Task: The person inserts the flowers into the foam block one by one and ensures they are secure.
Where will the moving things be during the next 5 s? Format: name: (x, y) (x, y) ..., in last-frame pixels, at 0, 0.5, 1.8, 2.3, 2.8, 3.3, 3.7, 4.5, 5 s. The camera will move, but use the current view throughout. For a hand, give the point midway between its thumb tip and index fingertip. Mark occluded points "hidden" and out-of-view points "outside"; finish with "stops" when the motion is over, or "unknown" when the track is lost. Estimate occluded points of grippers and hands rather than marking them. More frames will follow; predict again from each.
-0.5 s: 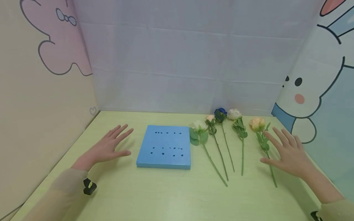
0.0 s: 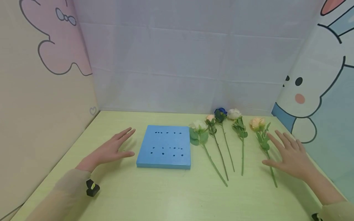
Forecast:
large peach rose with leafy stem: (265, 146) (265, 146) (265, 146) (265, 146) (262, 145) (261, 146) (259, 142) (240, 114) (221, 95)
left hand: (133, 142) (137, 141) (144, 149) stops
right hand: (265, 148) (267, 149) (270, 157) (265, 157) (263, 156) (263, 155) (263, 152) (240, 129) (218, 117)

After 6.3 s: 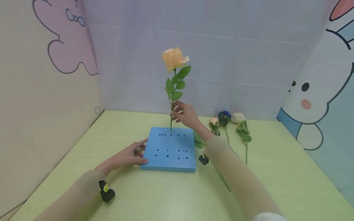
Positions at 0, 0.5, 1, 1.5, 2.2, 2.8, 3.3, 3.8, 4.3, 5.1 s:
large peach rose with leafy stem: (174, 93) (169, 97) (165, 98) (163, 99) (164, 100) (161, 102) stops
right hand: (170, 112) (164, 115) (161, 118) (160, 119) (160, 122) (159, 125) stops

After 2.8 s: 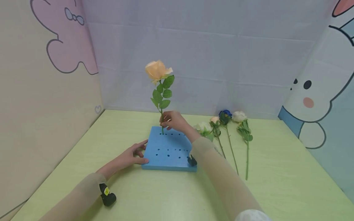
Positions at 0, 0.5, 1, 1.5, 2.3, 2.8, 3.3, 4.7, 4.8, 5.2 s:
right hand: (160, 124) (160, 124) (159, 125) (159, 125) (160, 125) (160, 125) (160, 125) (172, 120) (173, 120) (183, 118)

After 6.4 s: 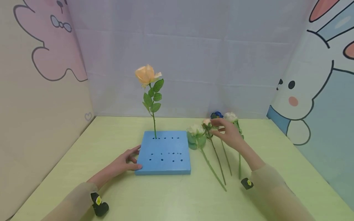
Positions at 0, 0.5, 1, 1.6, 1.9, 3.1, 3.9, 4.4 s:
right hand: (210, 127) (220, 132) (229, 139) (237, 143) (238, 145) (244, 145) (240, 145) (238, 146)

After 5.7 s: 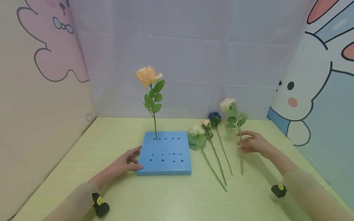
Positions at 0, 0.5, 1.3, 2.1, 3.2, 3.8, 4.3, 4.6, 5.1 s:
pinkish-white rose with leafy stem: (238, 128) (229, 114) (204, 102) (192, 96) (180, 98) (180, 99) (180, 101) stops
right hand: (237, 139) (228, 129) (204, 119) (188, 116) (178, 115) (178, 115) (178, 117) stops

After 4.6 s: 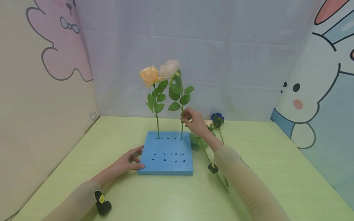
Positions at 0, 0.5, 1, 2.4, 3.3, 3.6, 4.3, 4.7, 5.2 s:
right hand: (181, 118) (180, 120) (180, 121) (181, 122) (202, 120) (207, 124) (206, 141) (208, 150) (209, 162)

